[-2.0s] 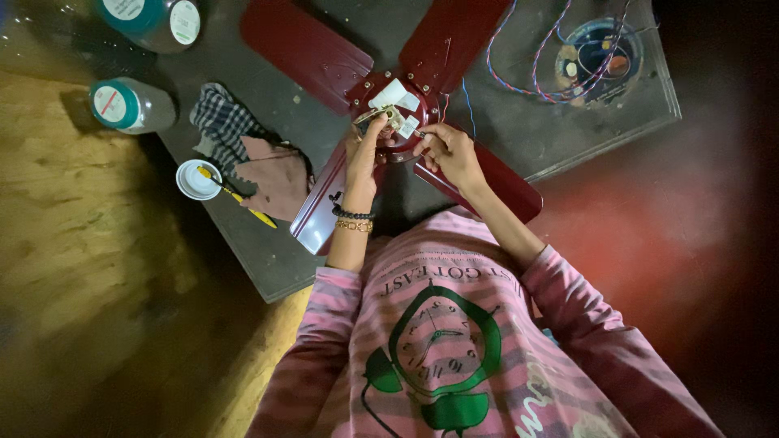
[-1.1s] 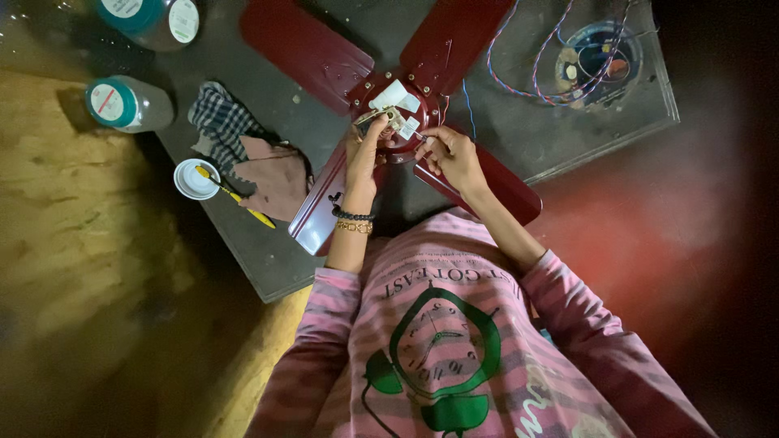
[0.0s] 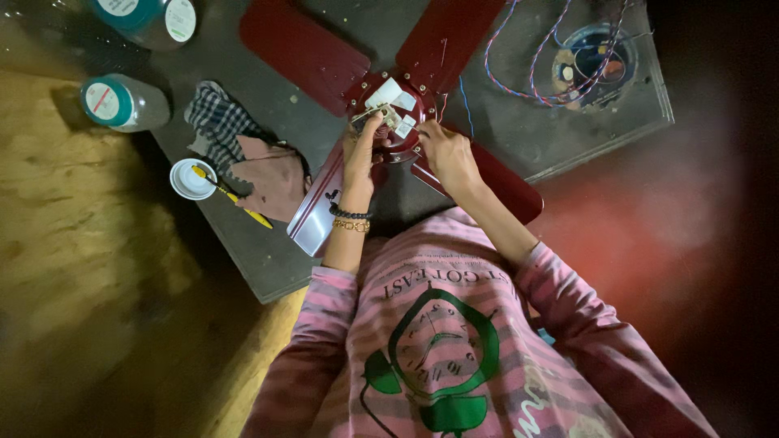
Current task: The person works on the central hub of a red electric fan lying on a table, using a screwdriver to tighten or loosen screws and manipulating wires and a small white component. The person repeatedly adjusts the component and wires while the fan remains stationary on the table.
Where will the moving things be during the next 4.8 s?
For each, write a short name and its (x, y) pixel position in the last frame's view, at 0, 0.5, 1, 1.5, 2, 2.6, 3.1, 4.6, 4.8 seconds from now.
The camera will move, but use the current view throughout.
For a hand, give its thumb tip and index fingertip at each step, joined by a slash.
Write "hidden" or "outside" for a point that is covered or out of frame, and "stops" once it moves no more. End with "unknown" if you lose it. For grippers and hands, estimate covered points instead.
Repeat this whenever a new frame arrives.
small screwdriver: (421, 133) (428, 139) (423, 138) (422, 139) (422, 139) (421, 130) (418, 128) (432, 144) (433, 145)
right hand: (422, 137)/(424, 130) (418, 138)/(421, 131) (425, 136)/(414, 137) (425, 145)/(418, 144) (425, 145)/(416, 151) (425, 137)/(427, 131) (424, 137)/(424, 130) (421, 144)/(427, 142) (423, 144)/(428, 141)

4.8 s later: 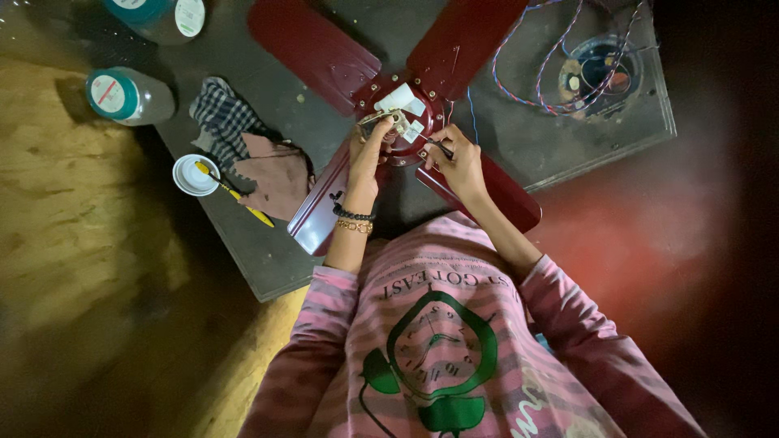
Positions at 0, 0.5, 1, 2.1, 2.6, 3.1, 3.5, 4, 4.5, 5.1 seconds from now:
small screwdriver: (438, 146) (437, 147) (430, 141) (433, 146) (433, 140) (421, 123) (435, 132) (434, 141) stops
right hand: (429, 145)/(434, 142) (428, 145)/(433, 143) (432, 149)/(433, 138) (421, 146)/(423, 136) (423, 138)/(419, 132) (437, 140)/(425, 117) (447, 143)/(435, 135) (438, 153)/(435, 153) (432, 151)/(431, 150) (433, 150)/(429, 149)

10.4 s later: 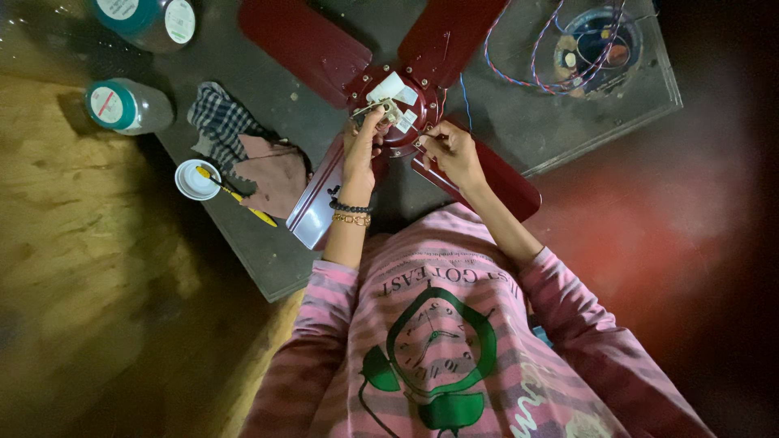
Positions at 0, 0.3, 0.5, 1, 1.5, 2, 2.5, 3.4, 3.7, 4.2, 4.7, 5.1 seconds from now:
small screwdriver: (431, 136) (431, 137) (432, 138) (422, 131) (435, 132) (460, 119) (454, 122) (472, 94) (482, 86) (496, 97) (469, 111) (471, 113)
twisted red and blue wire: (536, 56) (536, 56) (536, 56) (536, 56) (536, 56) (536, 56) (536, 56) (551, 50) (554, 39) (572, 25) (569, 31) (575, 35)
red four-blade ceiling fan: (392, 111) (391, 111) (391, 112) (389, 113) (391, 110) (403, 108) (407, 108) (413, 92) (409, 95) (403, 118) stops
left hand: (379, 112)/(372, 117) (379, 112)/(374, 120) (379, 114)/(371, 115) (378, 110)/(374, 114) (381, 115)/(377, 115) (378, 120)/(378, 125) (380, 119)/(382, 124) (416, 142)/(397, 113) (436, 124)/(425, 88) (438, 113)/(432, 109) (437, 114)/(430, 111) (430, 119)/(423, 113)
right hand: (422, 138)/(424, 141) (422, 139)/(421, 142) (423, 136)/(425, 137) (421, 136)/(429, 133) (432, 135)/(435, 134) (472, 126)/(464, 113) (449, 131)/(449, 121) (470, 101)/(464, 101) (472, 96)/(468, 89) (471, 105)/(470, 97) (446, 118)/(444, 103) (445, 120)/(449, 112)

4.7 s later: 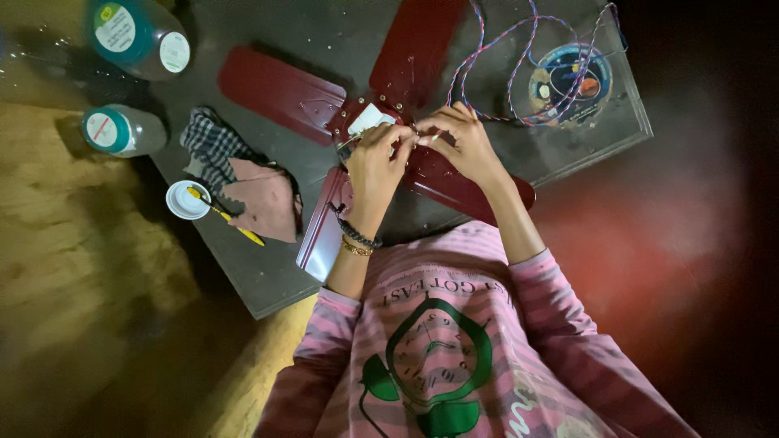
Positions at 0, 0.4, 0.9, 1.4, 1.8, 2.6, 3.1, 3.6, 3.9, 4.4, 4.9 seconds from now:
left hand: (413, 138)/(406, 135) (406, 143)/(399, 138) (404, 149)/(400, 142) (396, 147)/(391, 140) (398, 145)/(390, 141) (398, 147)/(392, 145) (389, 144)/(384, 141) (389, 168)/(341, 120) (397, 175)/(358, 127) (396, 172)/(367, 131) (396, 173)/(369, 129)
right hand: (422, 141)/(419, 128) (421, 143)/(424, 136) (414, 152)/(419, 144) (413, 147)/(424, 144) (412, 148)/(426, 145) (408, 149)/(418, 144) (412, 141)/(412, 136) (415, 142)/(407, 140) (413, 144)/(405, 142) (408, 145)/(400, 142) (410, 149)/(405, 146)

